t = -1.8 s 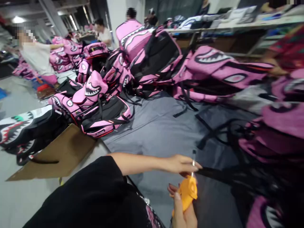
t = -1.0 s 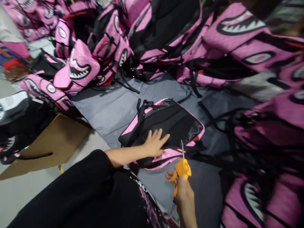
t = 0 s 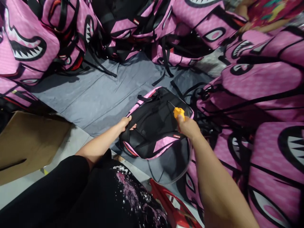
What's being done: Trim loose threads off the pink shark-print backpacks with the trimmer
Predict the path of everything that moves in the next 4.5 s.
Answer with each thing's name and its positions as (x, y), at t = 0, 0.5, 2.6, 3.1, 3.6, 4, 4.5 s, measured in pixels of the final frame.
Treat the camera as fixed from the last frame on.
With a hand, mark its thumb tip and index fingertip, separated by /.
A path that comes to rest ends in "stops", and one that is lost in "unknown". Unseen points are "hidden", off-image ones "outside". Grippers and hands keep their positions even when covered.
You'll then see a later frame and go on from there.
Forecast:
orange trimmer tool with metal tip: (179, 114) (166, 119) (158, 175) (154, 163) (153, 174) (155, 192) (155, 182)
pink shark-print backpack: (156, 124) hidden (164, 138) (161, 137) (159, 133) stops
right hand: (174, 120)/(173, 127) (161, 127)/(165, 136) (156, 180)/(161, 184) (150, 167)/(155, 170) (150, 180)/(154, 183) (151, 200)/(151, 201) (150, 186)/(151, 189)

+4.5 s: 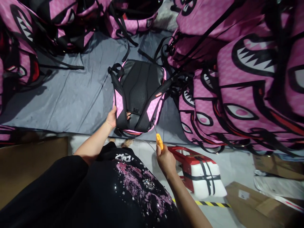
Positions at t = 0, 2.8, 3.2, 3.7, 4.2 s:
orange trimmer tool with metal tip: (160, 141) hidden (142, 146) (145, 146) (147, 146)
pink shark-print backpack: (139, 97) (157, 108) (143, 106) (132, 103) (129, 107)
left hand: (114, 105)/(126, 107) (178, 123)/(165, 124) (150, 95)/(138, 102) (122, 81)/(115, 93) (131, 84)/(124, 94)

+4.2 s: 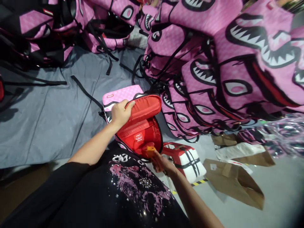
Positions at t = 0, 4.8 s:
pink shark-print backpack: (134, 122) (152, 109)
left hand: (133, 100)/(127, 110) outside

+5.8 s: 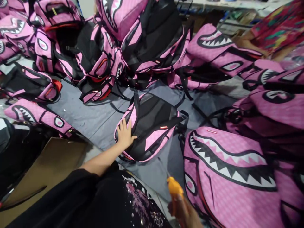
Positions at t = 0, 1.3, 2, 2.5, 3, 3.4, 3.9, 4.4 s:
orange trimmer tool with metal tip: (174, 187) (164, 136) (200, 140) (197, 133) (161, 177) (150, 163) (150, 161) (152, 174)
pink shark-print backpack: (148, 127) (146, 124) (146, 125) (147, 124) (148, 123) (149, 122) (149, 119) (148, 119)
left hand: (136, 134)/(128, 119) (138, 135)/(140, 127) (143, 136)/(145, 135) (148, 145)/(152, 137) unknown
right hand: (176, 191)/(168, 202) (168, 132)/(173, 141) (191, 143)/(196, 156) (189, 136)/(195, 147) (160, 179)/(166, 183) (148, 167)/(153, 171) (147, 165)/(151, 169) (147, 178)/(148, 182)

